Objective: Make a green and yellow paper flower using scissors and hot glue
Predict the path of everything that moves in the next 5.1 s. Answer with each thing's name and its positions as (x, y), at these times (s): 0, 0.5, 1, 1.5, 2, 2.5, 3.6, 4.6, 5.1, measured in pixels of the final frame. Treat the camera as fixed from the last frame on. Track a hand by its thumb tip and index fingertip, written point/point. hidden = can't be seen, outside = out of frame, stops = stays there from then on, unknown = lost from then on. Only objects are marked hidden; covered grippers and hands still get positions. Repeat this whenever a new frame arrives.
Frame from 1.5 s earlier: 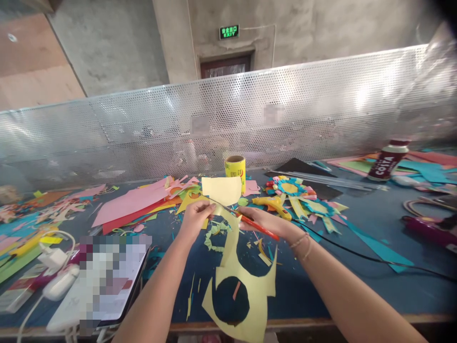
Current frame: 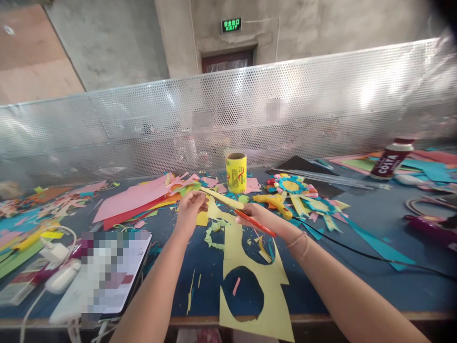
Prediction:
red-handled scissors: (239, 212) (241, 214) (239, 212) (240, 214) (247, 211) (246, 210) (246, 212) (247, 209) (252, 204)
pale yellow paper sheet with holes: (248, 264) (249, 265) (250, 262) (250, 263) (251, 262) (251, 263) (251, 268) (251, 269) (232, 236)
pale yellow paper disc: (226, 199) (228, 200) (219, 185) (222, 186) (220, 180) (216, 180) (228, 186) (220, 183) (256, 220)
left hand: (207, 195)/(204, 196) (214, 199)/(210, 203) (219, 202)/(215, 203) (207, 195)/(209, 203) (215, 200)/(218, 209) (218, 201)/(221, 210) (218, 207)/(215, 220) (224, 209)/(223, 224) (189, 195)/(192, 199)
right hand: (232, 219)/(244, 220) (232, 220)/(247, 221) (232, 219)/(246, 222) (231, 219)/(246, 220) (235, 215)/(245, 222) (236, 219)/(250, 220) (235, 219)/(243, 220) (233, 215)/(244, 220) (242, 204)/(254, 209)

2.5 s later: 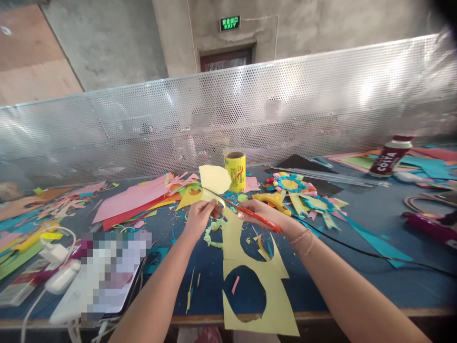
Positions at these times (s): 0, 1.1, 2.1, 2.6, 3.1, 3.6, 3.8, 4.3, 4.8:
red-handled scissors: (241, 209) (242, 211) (243, 208) (250, 202) (269, 202) (268, 204) (274, 217) stops
pale yellow paper sheet with holes: (250, 261) (250, 266) (250, 267) (232, 235) (160, 210) stops
pale yellow paper disc: (216, 179) (227, 185) (219, 182) (256, 219) (256, 219) (256, 219) (255, 220) (239, 211) (233, 202)
green paper ring: (218, 232) (218, 232) (218, 232) (218, 232) (218, 232) (220, 233) (219, 234) (221, 217) (237, 230)
left hand: (217, 200)/(220, 209) (217, 206)/(214, 219) (223, 208)/(222, 223) (189, 194)/(191, 198) (193, 197)/(193, 201) (219, 238)/(215, 222) (220, 231)/(216, 222) (219, 206)/(217, 205) (232, 234)/(239, 239)
right hand: (235, 218)/(249, 218) (234, 217)/(242, 219) (232, 214)/(243, 219) (242, 203)/(253, 208) (271, 201)/(273, 196) (251, 224)/(253, 208) (251, 223)/(252, 212) (234, 209)/(235, 210) (240, 206)/(227, 204)

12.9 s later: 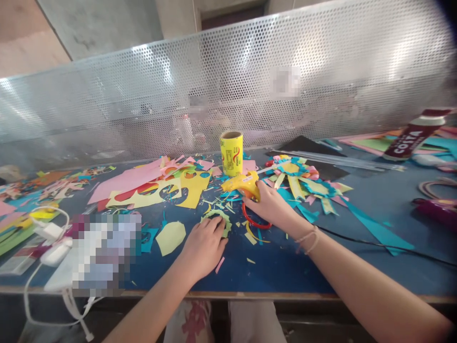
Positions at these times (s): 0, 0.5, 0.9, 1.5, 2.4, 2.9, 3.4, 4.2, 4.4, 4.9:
yellow hot glue gun: (243, 183) (246, 182) (246, 187) (239, 195) (238, 194) (239, 195) (239, 193) (233, 196) stops
left hand: (226, 238)/(228, 223) (229, 240)/(231, 222) (240, 250)/(235, 225) stops
right hand: (246, 197)/(252, 192) (249, 197)/(258, 191) (252, 200)/(259, 192) (247, 206)/(251, 197) (248, 207)/(251, 200) (251, 206)/(253, 200) (251, 204)/(254, 198) (242, 206)/(247, 197) stops

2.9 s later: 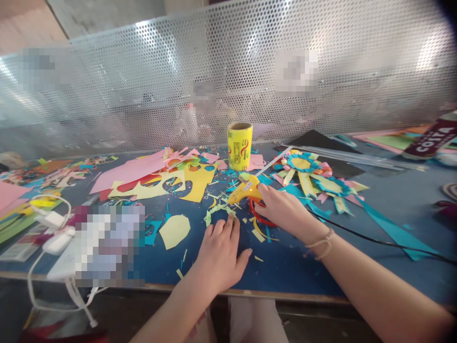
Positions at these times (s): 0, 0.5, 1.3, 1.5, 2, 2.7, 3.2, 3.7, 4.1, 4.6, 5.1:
left hand: (250, 249)/(240, 219) (250, 249)/(240, 220) (250, 248)/(240, 220) (250, 248)/(240, 220) (249, 247)/(240, 219) (237, 263)/(234, 231) (236, 245)/(231, 223) (233, 243)/(232, 226) stops
right hand: (258, 202)/(261, 196) (259, 200)/(262, 194) (249, 202)/(254, 192) (249, 203)/(253, 194) (249, 201)/(254, 195) (251, 201)/(254, 196) (254, 200)/(258, 194) (263, 202)/(265, 192) stops

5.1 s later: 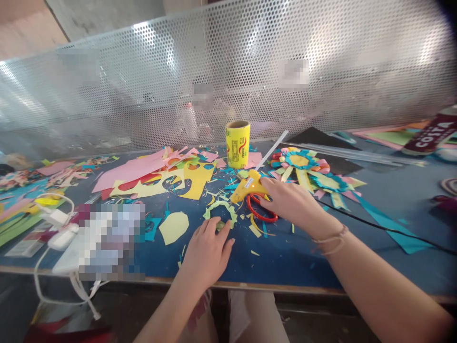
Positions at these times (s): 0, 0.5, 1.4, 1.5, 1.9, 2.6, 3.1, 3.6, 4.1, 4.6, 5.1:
yellow hot glue gun: (250, 187) (251, 190) (251, 190) (251, 190) (253, 191) (246, 196) (246, 196) (246, 196) (247, 192) (237, 197) (236, 196)
left hand: (230, 239)/(231, 222) (229, 239)/(233, 224) (230, 239)/(232, 225) (230, 240)/(232, 225) (231, 239)/(233, 226) (228, 238)/(230, 226) (224, 244)/(227, 234) (227, 251)/(228, 233) (229, 255)/(228, 233) stops
right hand: (263, 196)/(265, 189) (266, 201)/(268, 193) (266, 199)/(265, 195) (267, 199)/(265, 195) (270, 198)/(268, 192) (260, 205)/(259, 196) (261, 204)/(259, 197) (262, 204)/(258, 198) (261, 201)/(261, 193) (251, 206)/(250, 199) (251, 206)/(249, 197)

